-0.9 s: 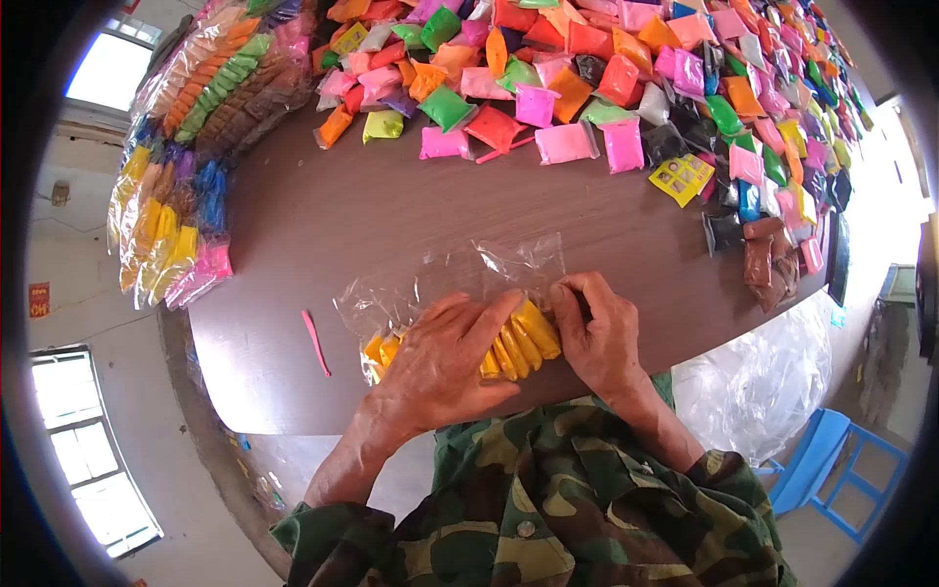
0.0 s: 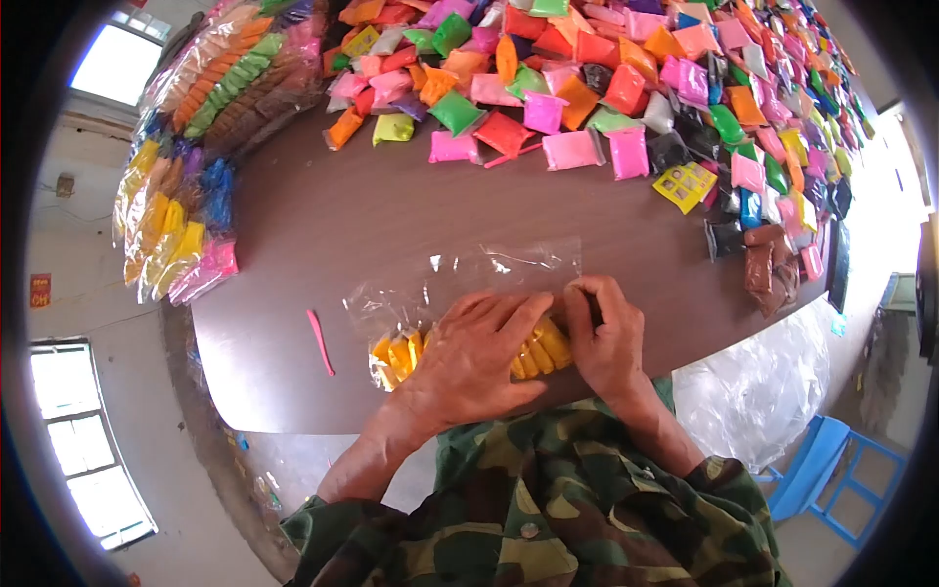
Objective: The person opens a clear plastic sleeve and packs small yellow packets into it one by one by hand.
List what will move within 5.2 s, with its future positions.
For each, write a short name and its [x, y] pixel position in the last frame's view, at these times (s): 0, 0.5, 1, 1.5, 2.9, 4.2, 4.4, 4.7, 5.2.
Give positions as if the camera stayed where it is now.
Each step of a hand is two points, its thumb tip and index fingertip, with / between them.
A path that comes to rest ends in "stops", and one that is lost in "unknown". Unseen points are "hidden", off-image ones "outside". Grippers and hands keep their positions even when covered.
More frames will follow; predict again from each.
clear plastic sleeve of yellow packets: [469, 332] [472, 335] [466, 337] [464, 339] [464, 342] [468, 341] [456, 342] [453, 344] [446, 345]
left hand: [536, 377]/[543, 303] [479, 388]/[459, 297] [435, 388]/[419, 328] [367, 320]/[362, 305] [386, 359]/[378, 324] [382, 353]/[379, 342] [383, 353]/[378, 343] [383, 357]/[377, 342] [375, 357]/[375, 342]
right hand: [568, 294]/[574, 288] [568, 292]/[574, 288] [568, 289]/[571, 286] [555, 318]/[557, 282] [565, 293]/[566, 290] [450, 311]/[435, 252] [443, 334]/[442, 307] [454, 344]/[444, 334] [455, 363]/[438, 347]

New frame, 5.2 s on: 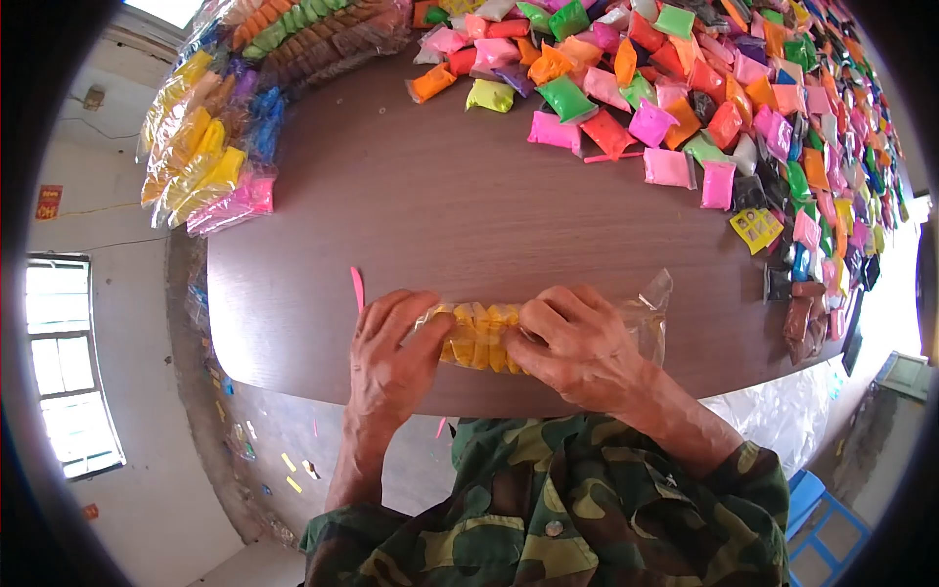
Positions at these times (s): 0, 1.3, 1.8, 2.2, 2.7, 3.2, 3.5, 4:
clear plastic sleeve of yellow packets: [525, 336] [532, 344] [534, 343] [536, 345] [549, 349] stops
left hand: [435, 335]/[444, 319] [458, 371]/[457, 345] [515, 371]/[522, 336] [511, 373]/[521, 347] [508, 373]/[520, 347] [504, 369]/[552, 342] stops
right hand: [532, 356]/[520, 336] [561, 362]/[549, 341] [562, 369]/[550, 347] [621, 333]/[624, 301] [651, 369]/[652, 363] [644, 391]/[638, 380] [639, 395]/[636, 381] [637, 369]/[654, 339]

